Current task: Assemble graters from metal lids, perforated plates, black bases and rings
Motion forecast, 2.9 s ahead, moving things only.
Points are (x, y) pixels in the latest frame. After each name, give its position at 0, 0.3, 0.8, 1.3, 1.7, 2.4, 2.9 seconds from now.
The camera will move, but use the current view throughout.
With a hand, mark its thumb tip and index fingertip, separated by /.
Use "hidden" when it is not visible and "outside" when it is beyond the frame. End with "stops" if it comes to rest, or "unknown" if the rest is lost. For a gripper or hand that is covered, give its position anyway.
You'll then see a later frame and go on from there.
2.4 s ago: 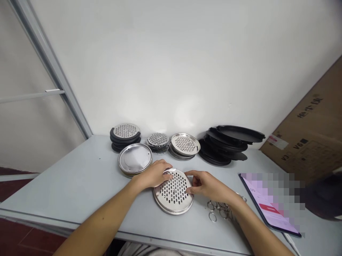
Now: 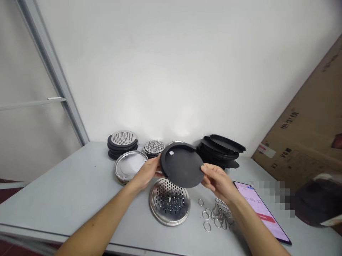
perforated steel plate on metal lid: (169, 201) (169, 201) (169, 201) (169, 201) (173, 205) (205, 181) (198, 193)
black round grater base: (182, 165) (171, 176) (167, 194) (164, 182) (163, 182) (169, 197) (168, 201)
left hand: (162, 155)/(170, 162) (160, 152)/(169, 157) (168, 172)/(169, 171) (162, 164)/(163, 161) (161, 164)/(163, 161) (164, 175)/(163, 178) (164, 179)/(162, 180)
right hand: (203, 165)/(209, 177) (190, 174)/(197, 185) (184, 188)/(193, 198) (185, 184)/(187, 189) (181, 187)/(187, 192) (213, 166)/(211, 171) (202, 175)/(203, 183)

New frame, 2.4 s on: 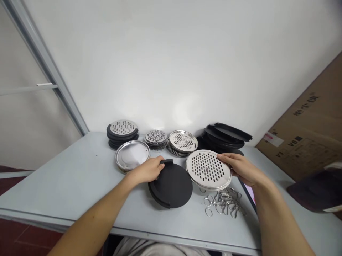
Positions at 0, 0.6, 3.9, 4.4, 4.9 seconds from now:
perforated steel plate on metal lid: (208, 170) (201, 182) (175, 188) stops
black round grater base: (171, 185) (170, 189) hidden (165, 202) (164, 203)
right hand: (217, 155)/(214, 160) (206, 164)/(206, 171) (193, 206)/(178, 169) (194, 206)/(179, 169) (183, 176)/(180, 174)

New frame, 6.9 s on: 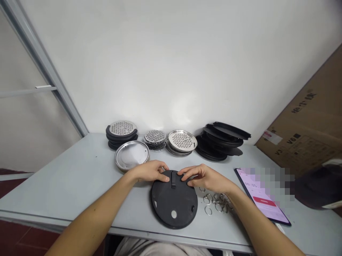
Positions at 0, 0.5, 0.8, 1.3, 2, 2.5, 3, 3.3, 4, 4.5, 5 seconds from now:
small metal ring: (202, 188) (202, 188) (202, 188) (202, 188) (203, 188) (198, 168) (169, 163) (172, 165) stops
small metal hook clip: hidden hidden hidden hidden (206, 173) (200, 164) (177, 161) (177, 164) (176, 167) (175, 166) (176, 163)
left hand: (170, 181)/(170, 173) (168, 181)/(169, 176) (168, 181)/(168, 178) (169, 177)/(169, 171) (207, 194)/(205, 186) (200, 178)/(198, 174) (170, 161)/(170, 166) (174, 163)/(174, 168) (175, 163)/(175, 167) (176, 163)/(175, 167) (173, 161)/(174, 164)
right hand: (189, 185)/(182, 182) (217, 177)/(211, 172) (219, 182)/(210, 175) (222, 185)/(214, 183) (208, 175)/(209, 179) (201, 166)/(196, 168) (179, 164)/(176, 160) (177, 166)/(174, 162) (178, 169)/(171, 159) (179, 170)/(172, 164) (180, 165)/(175, 167)

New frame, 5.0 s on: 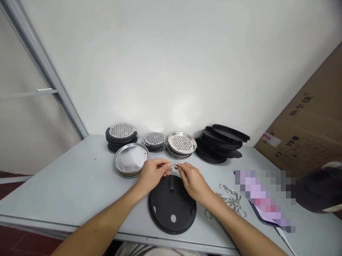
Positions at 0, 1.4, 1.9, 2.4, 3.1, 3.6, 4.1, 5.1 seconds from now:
small metal ring: (172, 167) (172, 169) (170, 163) (175, 173) (173, 173) stops
small metal hook clip: (176, 166) (175, 170) (173, 166) (178, 173) hidden hidden hidden hidden
left hand: (172, 164)/(174, 167) (172, 165)/(174, 167) (170, 161)/(170, 167) (175, 169)/(174, 173) (176, 173)/(178, 174) (169, 174)/(172, 175) stops
right hand: (180, 168)/(175, 170) (179, 171)/(175, 180) (176, 168)/(175, 176) (177, 176)/(181, 176) (176, 177)/(172, 165) (177, 174)/(173, 174) (177, 175)/(173, 177) (179, 176)/(173, 178)

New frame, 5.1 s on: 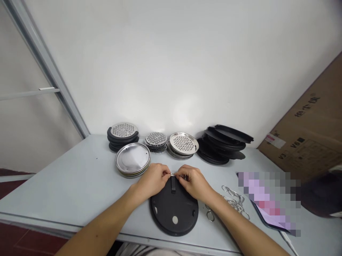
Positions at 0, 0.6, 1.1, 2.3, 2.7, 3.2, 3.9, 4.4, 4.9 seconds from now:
left hand: (169, 175)/(172, 178) (168, 174)/(173, 176) (168, 176)/(173, 178) (169, 178)/(173, 181) (170, 178)/(174, 181) (171, 178)/(176, 181) (171, 178)/(179, 177) (169, 174)/(177, 173) (179, 175)/(182, 172)
right hand: (180, 177)/(174, 179) (181, 179)/(175, 180) (180, 179)/(175, 180) (179, 180)/(176, 183) (180, 180)/(176, 185) (179, 180)/(176, 185) (181, 179)/(180, 183) (184, 177)/(177, 175) (181, 170)/(181, 170)

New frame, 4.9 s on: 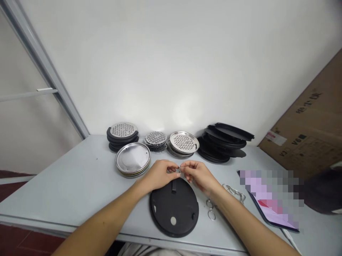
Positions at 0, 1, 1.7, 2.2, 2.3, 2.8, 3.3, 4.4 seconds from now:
perforated steel plate on metal lid: hidden hidden (160, 192) (172, 198) (173, 201) (173, 199) (173, 199) (176, 196)
black round grater base: (174, 206) (180, 205) (145, 201) (171, 230) (172, 234) (173, 231) (173, 231) (177, 227)
small metal ring: (178, 171) (176, 169) hidden hidden hidden (171, 168) (171, 167) (176, 164)
small metal hook clip: (181, 168) hidden hidden hidden hidden hidden (173, 162) (175, 158)
left hand: (180, 174)/(183, 171) (176, 161)/(181, 169) (163, 151)/(164, 157) (176, 160)/(178, 164) (177, 161)/(178, 165) (176, 160)/(175, 165) (174, 160)/(176, 162) (172, 154)/(176, 159)
right hand: (181, 169)/(181, 169) (184, 158)/(177, 163) (172, 183)/(168, 178) (181, 179)/(177, 183) (180, 181)/(176, 183) (175, 178)/(169, 171) (175, 177)/(169, 167) (180, 176)/(176, 155)

